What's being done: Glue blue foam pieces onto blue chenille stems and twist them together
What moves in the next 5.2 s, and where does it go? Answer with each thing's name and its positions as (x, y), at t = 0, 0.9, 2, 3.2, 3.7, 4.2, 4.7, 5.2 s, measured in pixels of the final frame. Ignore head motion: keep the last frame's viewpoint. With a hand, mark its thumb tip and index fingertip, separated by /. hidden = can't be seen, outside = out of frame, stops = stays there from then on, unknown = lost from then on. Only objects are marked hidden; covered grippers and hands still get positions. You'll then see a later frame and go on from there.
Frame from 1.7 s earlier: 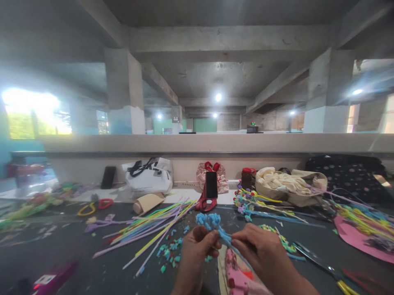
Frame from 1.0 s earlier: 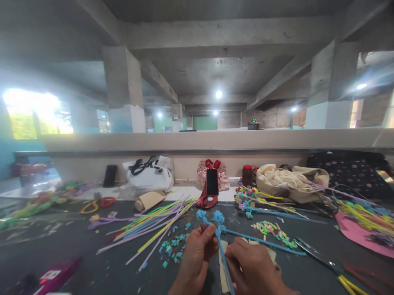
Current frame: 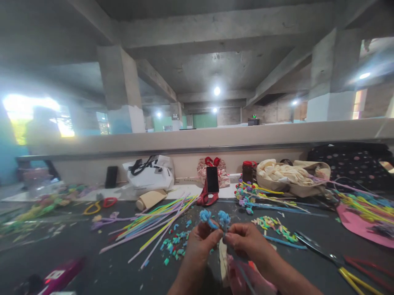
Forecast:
left hand: (223, 233)/(218, 232) (220, 228)/(219, 229) (223, 229)/(223, 235) (224, 232)/(223, 231) (225, 235)/(223, 231) (220, 230)/(214, 227) (221, 230)/(218, 230) (231, 237)/(226, 232)
right hand: (224, 235)/(231, 246) (227, 243)/(227, 253) (229, 241)/(228, 252) (231, 232)/(233, 244) (227, 241)/(229, 248) (229, 245)/(227, 249) (230, 239)/(226, 239) (228, 238)/(231, 243)

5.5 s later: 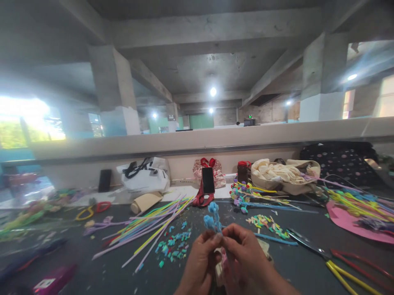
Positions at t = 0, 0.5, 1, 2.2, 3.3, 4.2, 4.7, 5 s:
blue chenille stem with two flower heads: (219, 231) (218, 233) (216, 231) (219, 231) (209, 236) (208, 226) (202, 220) (199, 218)
blue chenille stem with one flower head: (259, 236) (259, 236) (259, 236) (259, 236) (236, 230) (232, 228) (212, 235) (213, 235)
left hand: (223, 237)/(218, 236) (224, 237)/(220, 238) (215, 233)/(211, 232) (222, 236)/(221, 237) (208, 225)/(205, 226) (206, 224)/(203, 227) (203, 224)/(201, 225) (200, 222)/(199, 223)
right hand: (220, 240)/(222, 243) (223, 240)/(227, 249) (224, 243)/(223, 244) (227, 247)/(227, 255) (233, 226)/(232, 229) (229, 219)/(231, 225) (210, 232)/(216, 238) (212, 230)/(217, 237)

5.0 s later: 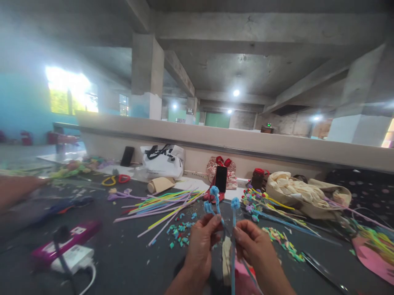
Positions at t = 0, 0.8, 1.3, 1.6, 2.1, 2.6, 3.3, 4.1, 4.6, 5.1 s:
blue chenille stem with two flower heads: (219, 213) (222, 218) (224, 220) (220, 218) (225, 222) (226, 223) (228, 223) (225, 222) (224, 220) (223, 219)
left hand: (220, 218)/(217, 218) (221, 216)/(217, 220) (225, 219)/(221, 222) (218, 213)/(214, 216) (224, 218)/(219, 219) (226, 220)/(222, 222) (228, 223)/(224, 225) (227, 222)/(221, 224) (227, 222)/(220, 222) (227, 221)/(221, 219)
right hand: (233, 228)/(236, 237) (228, 235)/(229, 237) (228, 227)/(231, 235) (229, 236)/(232, 244) (229, 237)/(230, 244) (227, 234)/(228, 239) (230, 235)/(230, 240) (232, 243)/(224, 238) (233, 243)/(226, 237) (232, 232)/(229, 232)

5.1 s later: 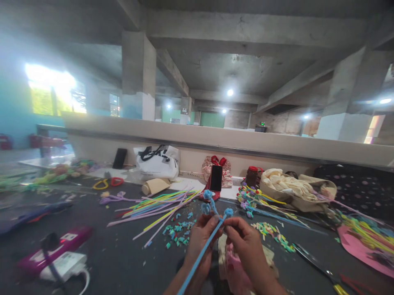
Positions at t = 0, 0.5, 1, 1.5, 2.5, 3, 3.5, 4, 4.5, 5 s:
blue chenille stem with two flower heads: (217, 216) (219, 217) (221, 218) (225, 218) (231, 217) (225, 216) (222, 221) (226, 218) (223, 219) (221, 219)
blue chenille stem with one flower head: (225, 226) (225, 226) (226, 226) (230, 224) (233, 225) (230, 225) (229, 226) (231, 225) (228, 226) (227, 227)
left hand: (221, 218)/(216, 216) (222, 219)/(218, 215) (223, 218)/(219, 216) (228, 225)/(225, 224) (234, 233)/(229, 233) (231, 230)/(228, 234) (227, 227)/(222, 229) (229, 228)/(226, 222) (229, 226)/(226, 230) (225, 225)/(223, 230)
right hand: (226, 228)/(224, 228) (226, 226)/(223, 229) (226, 229)/(224, 225) (230, 225)/(229, 226) (233, 222)/(234, 223) (231, 225)/(231, 228) (228, 230)/(229, 233) (230, 228)/(231, 231) (227, 229)/(229, 235) (225, 232)/(229, 236)

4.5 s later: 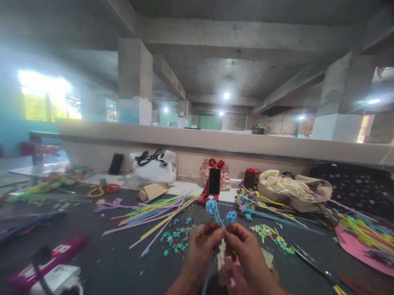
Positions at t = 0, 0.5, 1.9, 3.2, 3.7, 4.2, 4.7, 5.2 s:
blue chenille stem with two flower heads: (221, 224) (219, 223) (221, 225) (226, 216) (228, 219) (228, 218) (236, 219) (264, 253)
blue chenille stem with one flower head: (226, 230) (225, 231) (227, 234) (232, 223) (232, 225) (232, 225) (238, 221) (271, 261)
left hand: (227, 230)/(224, 235) (223, 229)/(221, 234) (226, 230)/(224, 235) (231, 223)/(227, 227) (232, 225)/(232, 227) (232, 227)/(230, 226) (224, 234)/(225, 234) (239, 252)/(242, 256)
right hand: (224, 233)/(227, 239) (223, 237)/(227, 240) (230, 245)/(229, 246) (235, 228)/(235, 235) (231, 237)/(233, 244) (237, 229)/(234, 235) (240, 230)/(240, 238) (241, 229)/(238, 230)

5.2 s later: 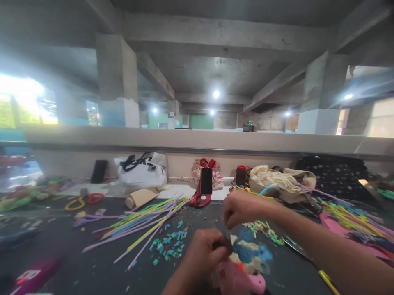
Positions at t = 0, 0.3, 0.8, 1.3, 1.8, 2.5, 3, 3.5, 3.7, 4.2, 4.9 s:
blue chenille stem with two flower heads: (254, 251) (216, 216) (215, 221) (219, 222) stops
blue chenille stem with one flower head: (260, 257) (220, 221) (219, 225) (224, 226) (225, 230) stops
left hand: (229, 253)/(232, 256) (217, 223)/(214, 228) (217, 225)/(214, 227) (222, 228)/(219, 228) (224, 228)/(223, 226) (222, 225)/(221, 230) (225, 228)/(223, 229) (227, 227)/(224, 228) (225, 226)/(224, 230) (227, 226)/(221, 232) (223, 225)/(219, 228)
right hand: (231, 229)/(227, 230) (225, 223)/(225, 230) (219, 239)/(221, 246) (220, 225)/(220, 225) (226, 234)/(224, 234) (223, 228)/(223, 228) (224, 228)/(223, 225) (224, 226)/(224, 224) (224, 229)/(224, 227) (224, 226)/(221, 227) (224, 227)/(221, 225)

